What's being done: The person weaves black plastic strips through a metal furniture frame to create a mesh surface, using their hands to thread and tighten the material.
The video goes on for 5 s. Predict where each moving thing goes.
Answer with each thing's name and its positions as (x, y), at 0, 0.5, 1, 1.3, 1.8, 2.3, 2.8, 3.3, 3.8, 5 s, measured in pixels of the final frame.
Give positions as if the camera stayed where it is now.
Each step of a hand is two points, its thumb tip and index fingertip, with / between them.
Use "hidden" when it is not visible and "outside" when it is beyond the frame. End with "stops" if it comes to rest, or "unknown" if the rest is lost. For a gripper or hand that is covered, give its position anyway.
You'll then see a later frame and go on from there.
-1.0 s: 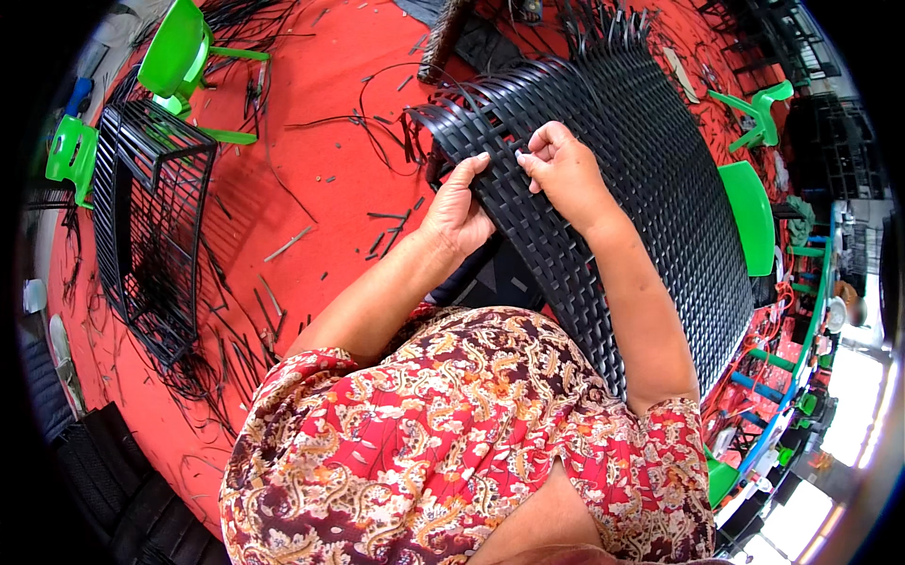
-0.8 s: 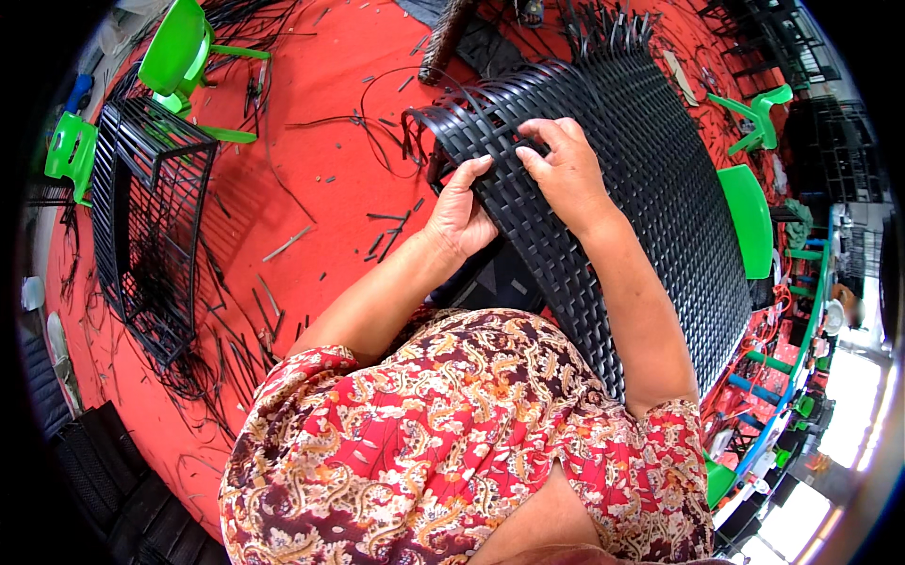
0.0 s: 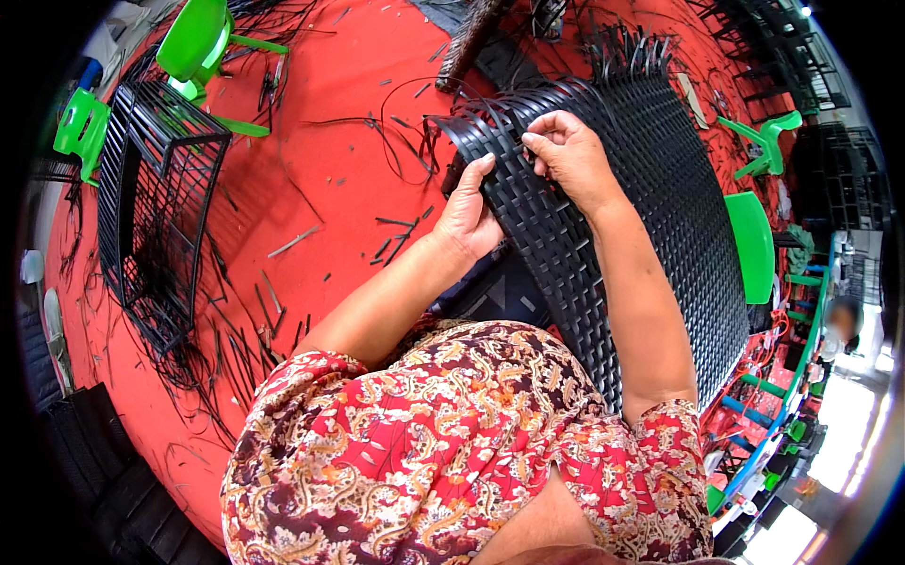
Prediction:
long black plastic strip: (523, 141) (520, 148) (522, 148) (518, 128) (510, 133) (473, 99) (544, 216) (576, 281) (599, 312) (593, 283)
black woven furniture panel: (633, 230) (634, 233) (636, 233) (640, 232) (634, 237) (625, 252) (670, 248) (652, 325) (652, 325) (634, 301)
left hand: (490, 152)/(520, 154) (492, 161)/(526, 161) (496, 164)/(525, 163) (499, 164)/(527, 165) (501, 171)/(529, 169) (512, 189)/(529, 197) (502, 117)/(500, 112) (414, 61)/(414, 72) (389, 53)/(385, 72) (537, 307)/(561, 300)
right hand: (524, 139)/(529, 136) (529, 154)/(532, 145) (525, 151)/(528, 148) (523, 131)/(523, 122) (513, 130)/(509, 122) (440, 1)/(433, 4) (466, 109)/(466, 74) (626, 438)/(628, 434) (651, 462)/(646, 461) (604, 419)/(621, 407)

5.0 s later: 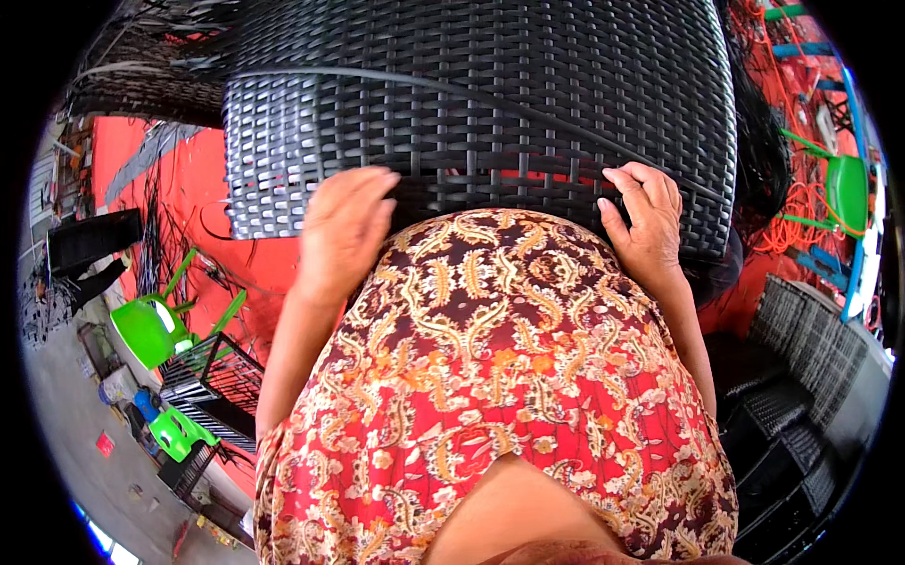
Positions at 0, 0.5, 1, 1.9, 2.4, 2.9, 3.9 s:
long black plastic strip: (474, 93) (474, 93) (474, 93) (457, 130) (382, 23) hidden (667, 117)
black woven furniture panel: (488, 78) (490, 74) (522, 71) (445, 52) (488, 55) stops
left hand: (388, 205)/(391, 180) (437, 176)/(444, 152) (430, 167)/(431, 151) (405, 144)/(393, 132) (141, 210)/(147, 211) outside (578, 261)/(587, 222)
right hand: (608, 205)/(612, 177) (584, 189)/(583, 165) (600, 157)/(606, 129) (557, 148)/(555, 105) (767, 81)/(755, 69) (734, 158)/(770, 92) unknown

